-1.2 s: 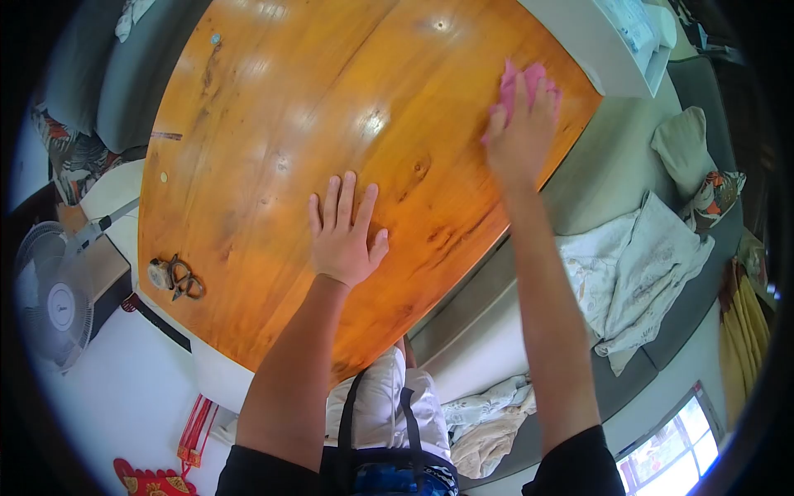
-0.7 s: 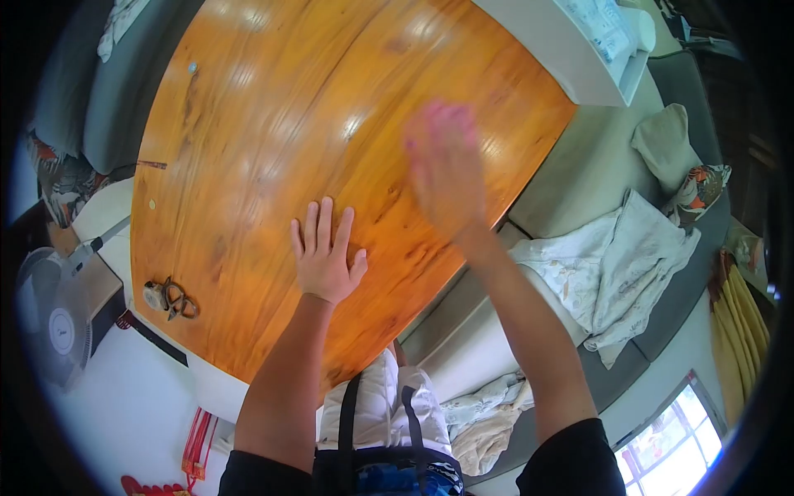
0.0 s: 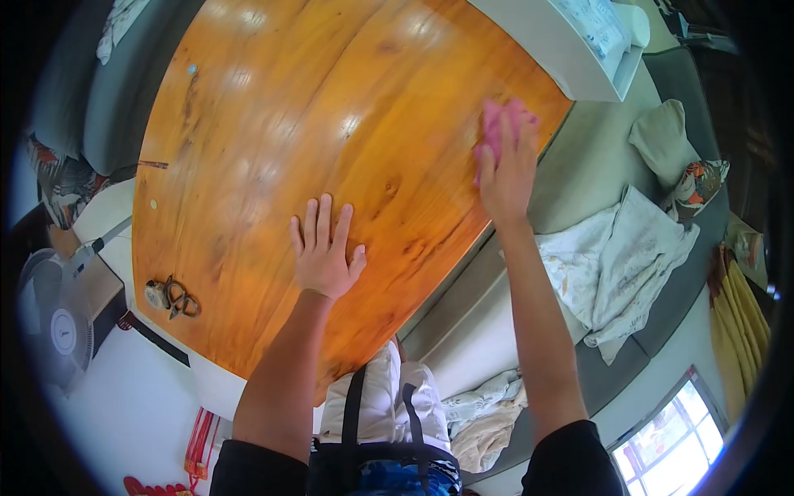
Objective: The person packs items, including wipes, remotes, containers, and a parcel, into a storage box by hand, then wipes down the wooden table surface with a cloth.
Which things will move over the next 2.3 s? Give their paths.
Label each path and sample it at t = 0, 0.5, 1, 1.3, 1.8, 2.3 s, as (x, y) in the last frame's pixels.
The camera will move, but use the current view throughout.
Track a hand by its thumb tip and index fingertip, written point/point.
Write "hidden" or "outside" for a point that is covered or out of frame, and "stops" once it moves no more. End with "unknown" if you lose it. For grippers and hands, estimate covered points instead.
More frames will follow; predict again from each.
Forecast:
pink cloth: (504, 136) (393, 192) (373, 150) (374, 143) (321, 81) (312, 66)
left hand: (356, 247)/(344, 206) (358, 247)/(347, 207) (360, 246)/(349, 207) (361, 248)/(349, 209) (363, 250)/(352, 211) (262, 176)/(229, 152)
right hand: (477, 148)/(503, 114) (400, 230)/(389, 183) (421, 143)/(438, 105) (353, 171)/(354, 124) (304, 109)/(293, 74) (299, 98)/(282, 64)

